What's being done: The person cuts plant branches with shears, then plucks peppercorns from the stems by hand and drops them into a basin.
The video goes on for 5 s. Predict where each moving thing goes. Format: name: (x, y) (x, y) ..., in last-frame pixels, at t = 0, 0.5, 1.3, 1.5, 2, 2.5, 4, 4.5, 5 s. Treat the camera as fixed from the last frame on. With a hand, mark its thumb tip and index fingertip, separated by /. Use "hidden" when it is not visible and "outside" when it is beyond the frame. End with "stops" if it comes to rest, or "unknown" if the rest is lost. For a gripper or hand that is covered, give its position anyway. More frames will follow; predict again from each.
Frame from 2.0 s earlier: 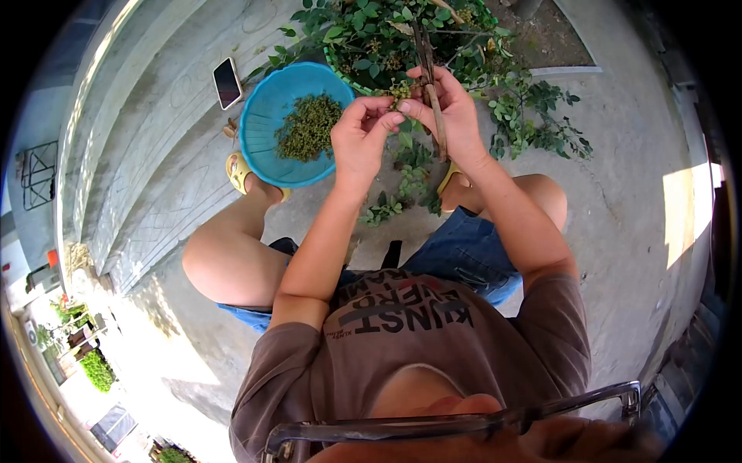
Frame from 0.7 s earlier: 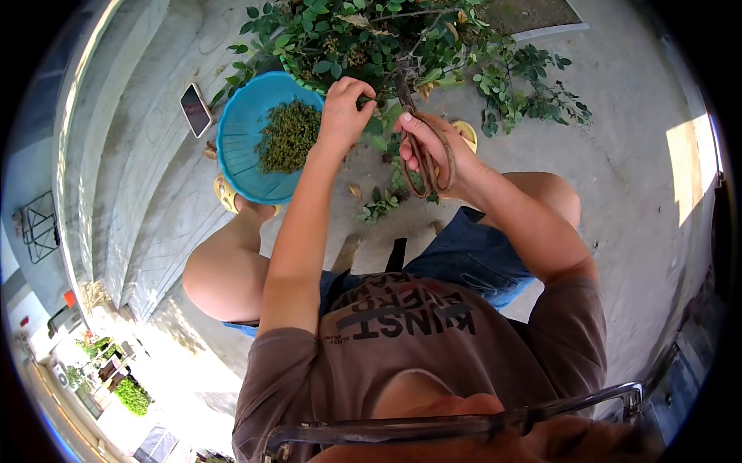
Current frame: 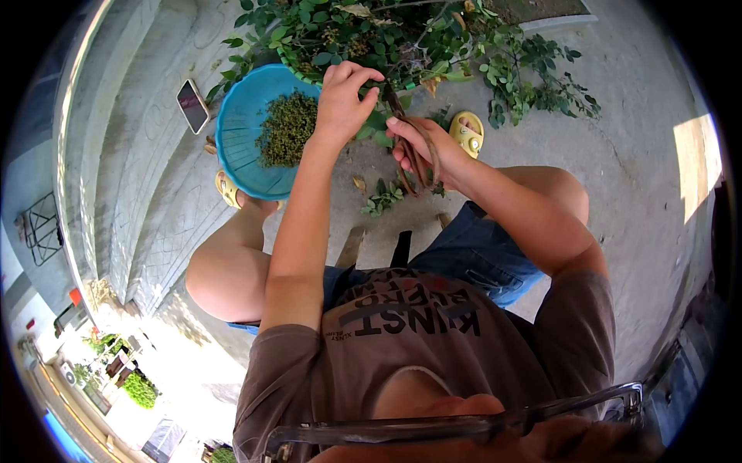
rusty loop-handled shears: (403, 130) (408, 137) (407, 130) (415, 116) (417, 96) (418, 97) (402, 79) (464, 58) (462, 37)
long leafy pepper branch: (417, 6) (417, 6) (417, 6) (417, 6) (417, 6) (417, 6) (417, 6) (417, 6) (396, 7)
tiny peppercorn sprig: hidden hidden (383, 70) (359, 66) (375, 105) (348, 114) hidden hidden hidden
left hand: (374, 91)/(376, 78) (396, 84)/(400, 78) (384, 65)/(384, 65) (352, 64)/(355, 60) (368, 105)/(368, 101) (339, 109)/(350, 117) (278, 127)/(269, 115) (325, 116)/(324, 107) (349, 124)/(350, 114)
right hand: (391, 119)/(390, 138) (387, 119)/(387, 132) (389, 124)/(391, 137) (388, 130)/(389, 119) (379, 116)/(388, 80) (381, 126)/(388, 84) (376, 71)/(377, 81) (448, 27)/(454, 53) (422, 17)/(449, 45)

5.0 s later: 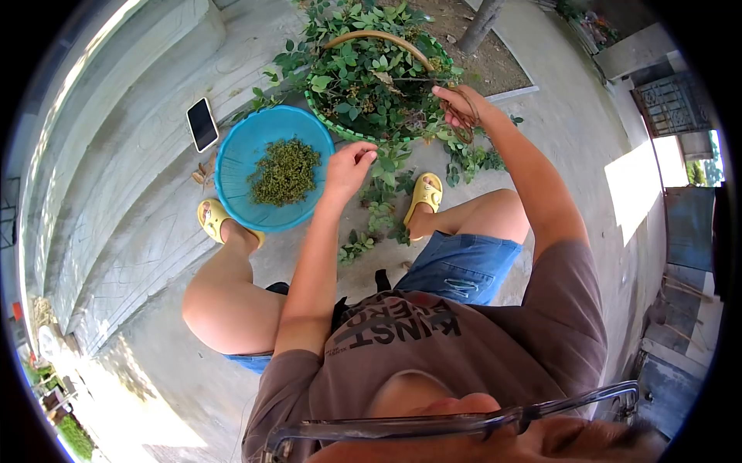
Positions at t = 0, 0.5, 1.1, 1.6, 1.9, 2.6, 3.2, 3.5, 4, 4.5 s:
rusty loop-handled shears: (454, 104) (483, 125) (487, 131) (491, 120) (485, 131) (459, 103) (531, 167) (520, 162) (398, 116) (374, 114)
long leafy pepper branch: (406, 79) (400, 62) (401, 69) (402, 64) (393, 68) (380, 45) (541, 92) (520, 109) (501, 96) (501, 96)
left hand: (374, 154)/(373, 148) (369, 142)/(369, 140) (359, 139)/(363, 141) (345, 138)/(350, 140) (300, 119)/(301, 117) (291, 93)/(281, 90) (329, 81)/(329, 75) (319, 105)/(320, 101) (336, 113)/(326, 106) (329, 114)/(325, 108)
right hand: (433, 88)/(443, 110) (482, 105)/(472, 123) (481, 125)/(481, 135) (489, 113)/(477, 117) (476, 129)/(482, 134) (454, 87)/(450, 104) (528, 150)/(523, 160) (507, 158)/(510, 163) (381, 112)/(401, 128) (359, 109)/(369, 124)

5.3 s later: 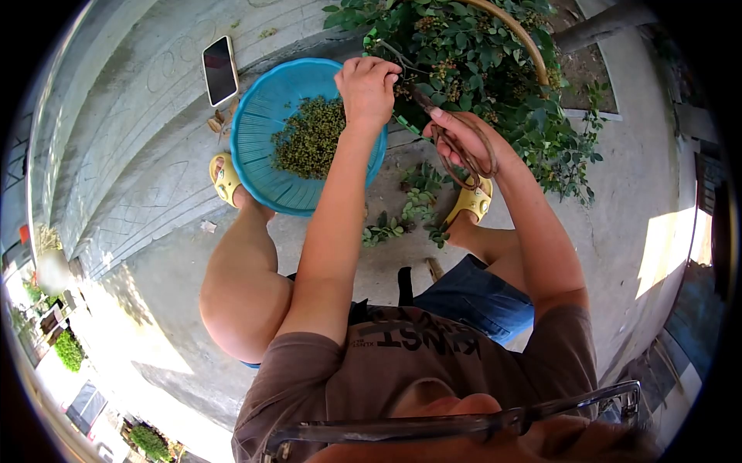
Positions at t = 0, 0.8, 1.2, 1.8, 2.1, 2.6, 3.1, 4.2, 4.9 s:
small peppercorn cluster: (400, 83) (397, 83) (397, 84) (397, 85) (397, 86) (397, 87) (397, 87) (381, 82) (386, 87)
right hand: (434, 108)/(430, 136) (422, 102)/(425, 133) (419, 107)/(424, 132) (422, 104)/(425, 131) (428, 105)/(430, 130) (436, 110)/(439, 134) (438, 104)/(442, 128) (419, 114)/(424, 138) (428, 109)/(431, 135)

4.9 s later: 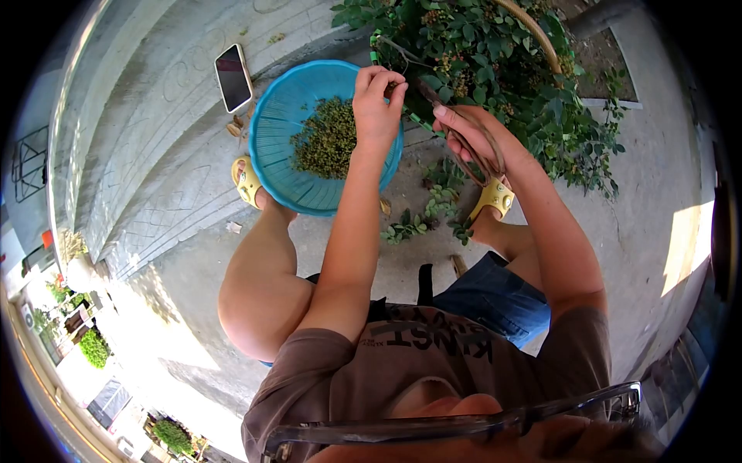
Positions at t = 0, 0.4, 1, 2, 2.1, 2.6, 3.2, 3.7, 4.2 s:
rusty loop-handled shears: (452, 124) (441, 127) (432, 124) (427, 121) (429, 120) (447, 138) (492, 130) (468, 126) (465, 125)
small peppercorn cluster: (394, 86) (384, 86) (381, 90) (366, 91) (362, 90) hidden hidden hidden hidden
left hand: (404, 86)/(401, 80) (387, 86)/(385, 78) (389, 89)/(383, 83) (359, 91)/(357, 84) (353, 91)/(354, 85) (347, 89)/(346, 81) (440, 63)/(448, 53) (427, 48)/(431, 45) (421, 49)/(426, 47)
right hand: (436, 105)/(443, 132) (424, 115)/(432, 140) (407, 116)/(420, 133) (412, 109)/(420, 132) (415, 104)/(420, 128) (441, 114)/(429, 139) (499, 108)/(468, 126) (475, 102)/(443, 123) (472, 101)/(440, 123)

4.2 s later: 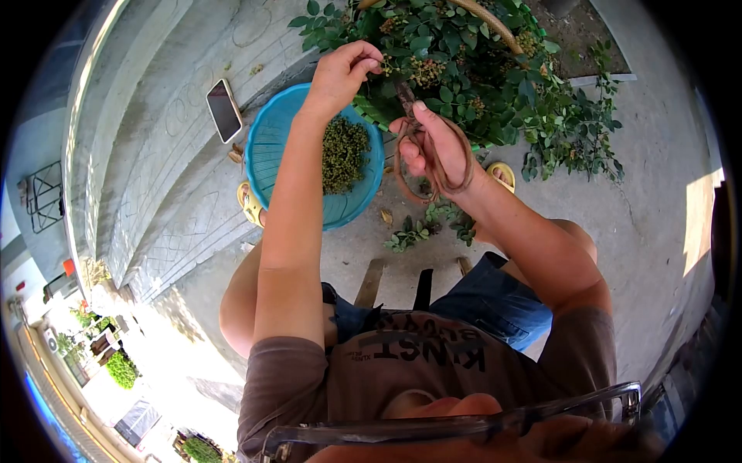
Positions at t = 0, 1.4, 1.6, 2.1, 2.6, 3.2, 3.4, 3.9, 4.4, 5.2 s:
rusty loop-handled shears: (420, 127) (417, 123) (418, 124) (418, 120) (417, 114) (488, 77) (510, 77) (505, 74) (459, 116) (420, 145)
small peppercorn cluster: (385, 64) (385, 68) (385, 69) (386, 70) (382, 70) (338, 112) hidden hidden hidden hidden
peppercorn cluster with leaves: (425, 73) (425, 73) (425, 73) (425, 73) (425, 73) (425, 73) (425, 73) (393, 84) (359, 98) (354, 113)
left hand: (372, 61)/(377, 58) (370, 64)/(377, 60) (372, 67)/(376, 62) (374, 68)/(379, 64) (372, 68)/(376, 64) (325, 102)/(334, 101) (332, 116)/(330, 120) (434, 94)/(438, 87) (354, 107)/(343, 104) (349, 122)/(337, 118)
right hand: (421, 103)/(396, 130) (411, 99)/(398, 130) (415, 98)/(396, 128) (414, 93)/(397, 122) (413, 89)/(395, 116) (488, 53)/(460, 73) (507, 56)/(484, 67) (506, 54)/(480, 66) (441, 97)/(437, 118) (396, 147)/(417, 159)

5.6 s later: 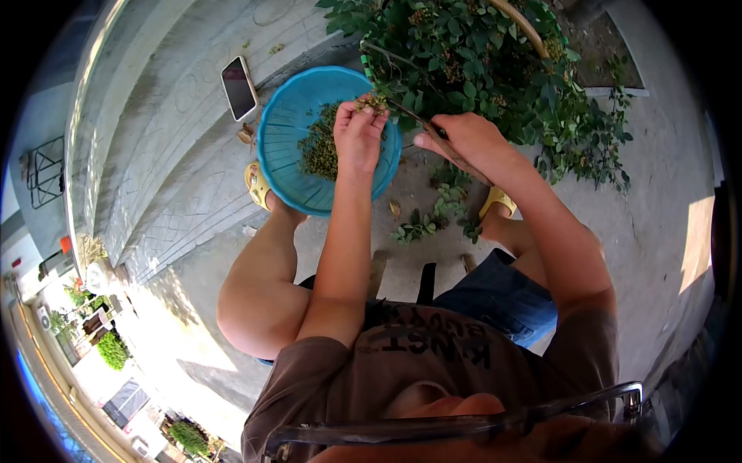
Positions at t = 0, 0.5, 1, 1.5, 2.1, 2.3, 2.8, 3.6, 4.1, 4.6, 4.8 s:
rusty loop-handled shears: (438, 139) (433, 139) (456, 112) (501, 141) (506, 182) (506, 185) (523, 177) (520, 177) (499, 207) (493, 172) (539, 131)
peppercorn cluster with leaves: (373, 103) (372, 104) (358, 108) (427, 156) (452, 193) (454, 189) (425, 156) (438, 176) (309, 140) hidden hidden
left hand: (367, 109)/(358, 107) (369, 108)/(360, 106) (357, 113)/(346, 109) (420, 155)/(406, 145) (454, 204)/(437, 190) (454, 199)/(433, 182) (423, 168)/(401, 155) (435, 184)/(411, 175) (315, 146)/(293, 137) (348, 114)/(344, 105) (359, 79)/(356, 69)
right hand: (416, 143)/(440, 137) (412, 140)/(438, 130) (427, 118)/(436, 115) (457, 171)/(462, 120) (476, 204)/(479, 158) (481, 205)/(482, 163) (493, 198)/(498, 156) (482, 195)/(500, 148) (475, 228)/(481, 182) (478, 191)/(490, 155) (524, 127)/(519, 119)

